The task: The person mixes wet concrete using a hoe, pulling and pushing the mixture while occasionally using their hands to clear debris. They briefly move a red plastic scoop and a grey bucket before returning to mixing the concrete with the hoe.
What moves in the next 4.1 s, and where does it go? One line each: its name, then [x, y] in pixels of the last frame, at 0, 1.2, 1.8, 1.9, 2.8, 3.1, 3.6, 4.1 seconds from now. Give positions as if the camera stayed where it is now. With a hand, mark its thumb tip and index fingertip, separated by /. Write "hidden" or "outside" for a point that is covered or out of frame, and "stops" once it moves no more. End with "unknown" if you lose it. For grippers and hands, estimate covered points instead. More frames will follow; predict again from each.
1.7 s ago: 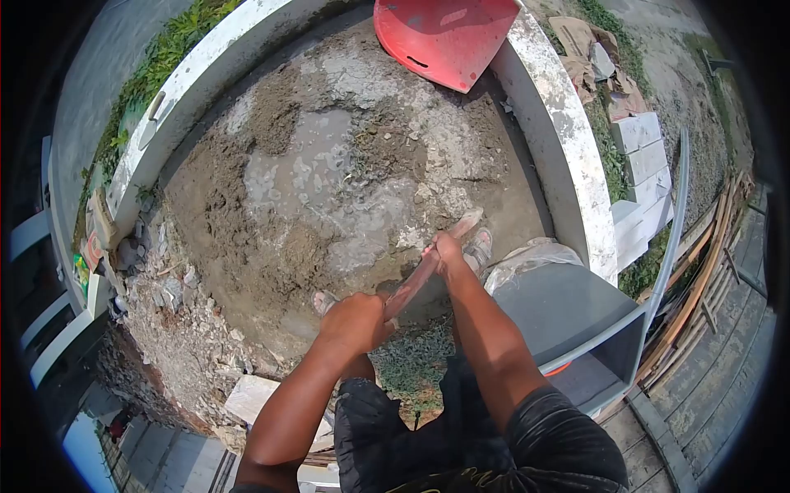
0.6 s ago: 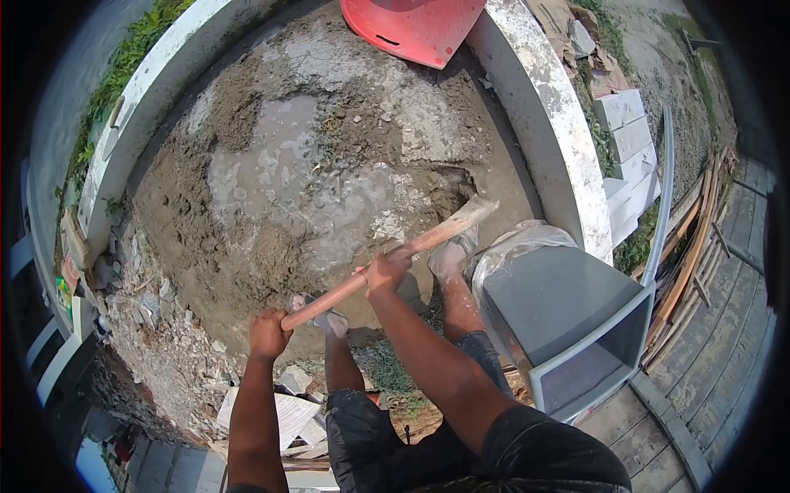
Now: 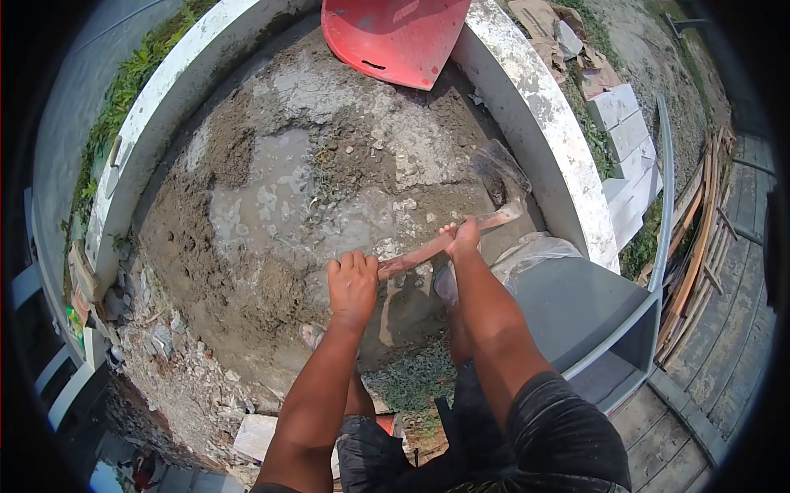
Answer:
wooden-handled hoe: [452, 240] [488, 268] [429, 309] [418, 320] [346, 379] [333, 375] [454, 297] [486, 203]
left hand: [365, 268]/[365, 268] [427, 346]/[417, 342] [424, 402]/[416, 409] [419, 415]/[410, 422] [315, 487]/[310, 474] [292, 473]/[288, 466] [432, 441]/[427, 442] [468, 333]/[455, 320]
right hand: [467, 214]/[460, 219] [489, 243]/[488, 246] [434, 280]/[443, 271] [423, 295]/[428, 289] [336, 383]/[347, 377] [306, 396]/[318, 390] [456, 282]/[471, 270] [476, 194]/[481, 198]

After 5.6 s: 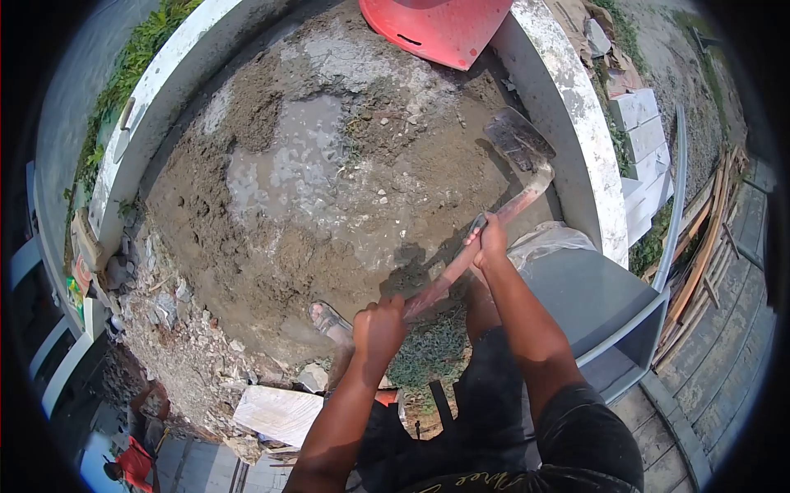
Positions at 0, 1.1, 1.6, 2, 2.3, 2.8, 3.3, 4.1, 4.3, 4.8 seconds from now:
wooden-handled hoe: [494, 222] [443, 357] [646, 336] [695, 246] [662, 195] [670, 137] [673, 110] [688, 140] [701, 134] [728, 106]
red plastic scoop: [436, 22] [436, 22] [436, 22] [436, 22] [436, 22] outside [410, 16] [672, 9] [695, 47] [605, 45]
left hand: [394, 315]/[394, 309] [354, 487]/[339, 471] [252, 459]/[265, 454] [340, 455]/[346, 448] [314, 431]/[321, 430] outside outside unknown
right hand: [487, 214]/[483, 220] [432, 334]/[437, 335] [663, 329]/[667, 335] [707, 227]/[709, 242] [682, 184]/[679, 178] [684, 152]/[686, 154] [690, 134]/[696, 140] [687, 130]/[686, 129] [680, 126]/[677, 122] [666, 66]/[649, 61]

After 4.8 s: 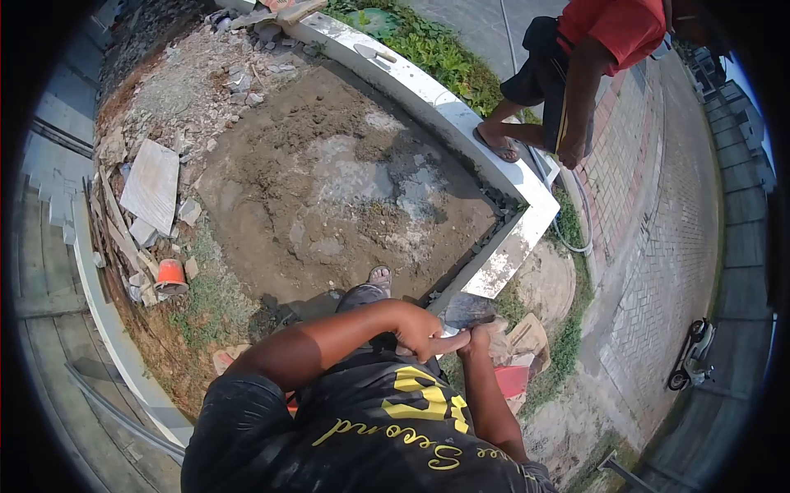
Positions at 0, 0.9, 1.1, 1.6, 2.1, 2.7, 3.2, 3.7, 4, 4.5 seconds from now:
wooden-handled hoe: [464, 330] [471, 215] [485, 194] [470, 186] [441, 208] [443, 211] [355, 236] [362, 216] [437, 193] [422, 230]
left hand: [421, 361]/[432, 347] [454, 260]/[439, 246] [461, 225]/[448, 215] [444, 199]/[435, 194] [438, 243]/[427, 242] [454, 239]/[444, 244] [328, 314]/[321, 311] [338, 305]/[330, 301] [439, 258]/[437, 259] [413, 268]/[410, 269]
right hand: [471, 322]/[468, 316] [459, 223]/[468, 229] [476, 199]/[484, 207] [466, 184]/[472, 192] [432, 212]/[441, 217] [437, 219]/[438, 222] [344, 245]/[351, 249] [347, 230]/[352, 230] [433, 199]/[441, 194] [419, 242]/[427, 241]

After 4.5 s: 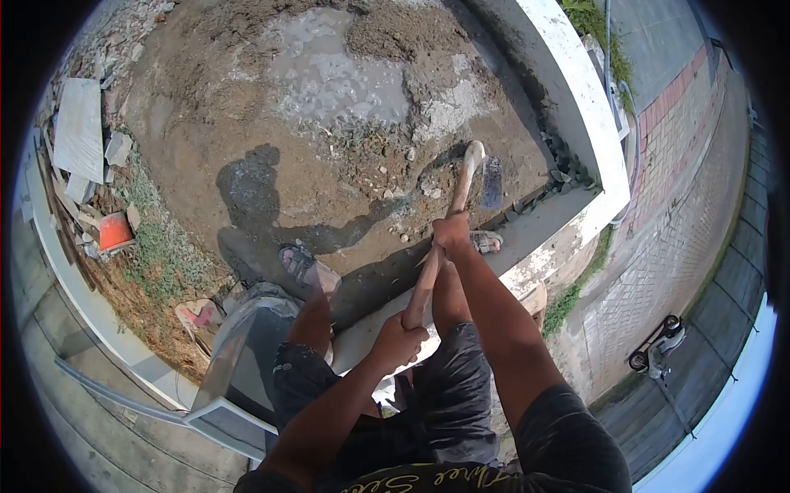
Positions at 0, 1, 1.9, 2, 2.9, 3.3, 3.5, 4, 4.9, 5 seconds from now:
wooden-handled hoe: [452, 222] [315, 299] [256, 232] [284, 269] [349, 284] [351, 317] [362, 311] [381, 276] [322, 283] [319, 283]
left hand: [428, 335]/[421, 330] [281, 465]/[267, 450] [331, 429]/[319, 429] [331, 465]/[318, 462] [310, 351]/[299, 340] [263, 430]/[252, 422] [243, 425]/[236, 414] [252, 375]/[245, 367] [339, 401]/[331, 402] [330, 395]/[326, 397]
right hand: [439, 220]/[453, 217] [291, 329]/[298, 319] [246, 320]/[253, 302] [269, 345]/[274, 328] [339, 269]/[340, 275] [332, 309]/[333, 313] [317, 328]/[320, 331] [321, 303]/[325, 304] [376, 148]/[380, 145] [372, 143]/[374, 144]

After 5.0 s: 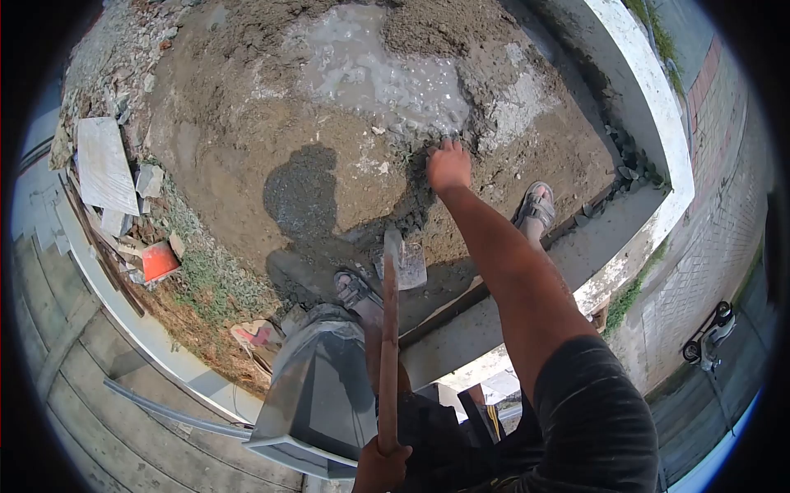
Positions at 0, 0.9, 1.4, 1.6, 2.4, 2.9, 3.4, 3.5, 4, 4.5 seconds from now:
left hand: [406, 446]/[401, 446] [398, 445]/[393, 448] [395, 446]/[386, 448] stops
right hand: [434, 157]/[436, 156] [447, 179]/[450, 178] [447, 209]/[467, 194] [446, 210]/[462, 197] [417, 200]/[433, 186] [432, 206]/[454, 200] [454, 215]/[463, 210] [459, 213]/[463, 208] [438, 218]/[447, 210] [445, 213]/[451, 207]

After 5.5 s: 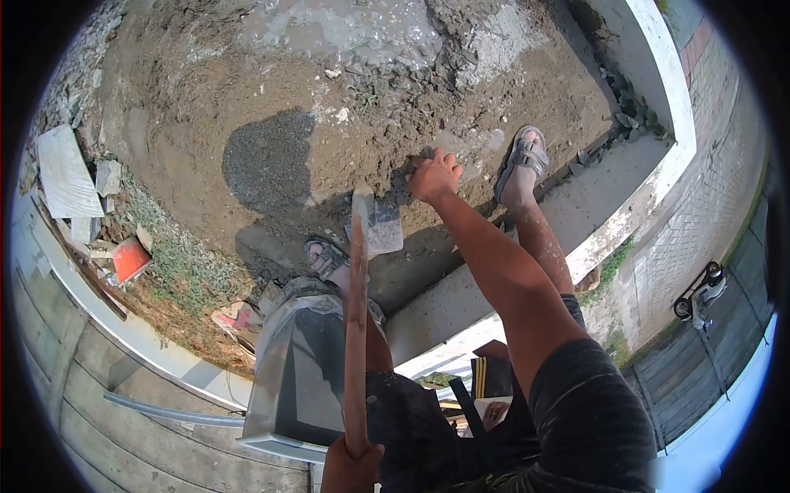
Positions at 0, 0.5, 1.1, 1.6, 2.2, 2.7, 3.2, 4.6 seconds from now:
wooden-handled hoe: [357, 308] [353, 328] [336, 376] [326, 393] [367, 401] [431, 374] [660, 118] [611, 108]
left hand: [377, 444]/[372, 452] [378, 450]/[371, 452] [381, 447]/[375, 425] [372, 415]/[331, 381] [385, 492]/[359, 462] outside [610, 339]/[580, 297] [559, 221]/[558, 212]
right hand: [413, 176]/[422, 167] [418, 196]/[432, 183] outside/[154, 459] [304, 360]/[327, 298] [353, 360]/[367, 340] [397, 322]/[401, 308] [636, 108]/[645, 98] [578, 96]/[572, 100]

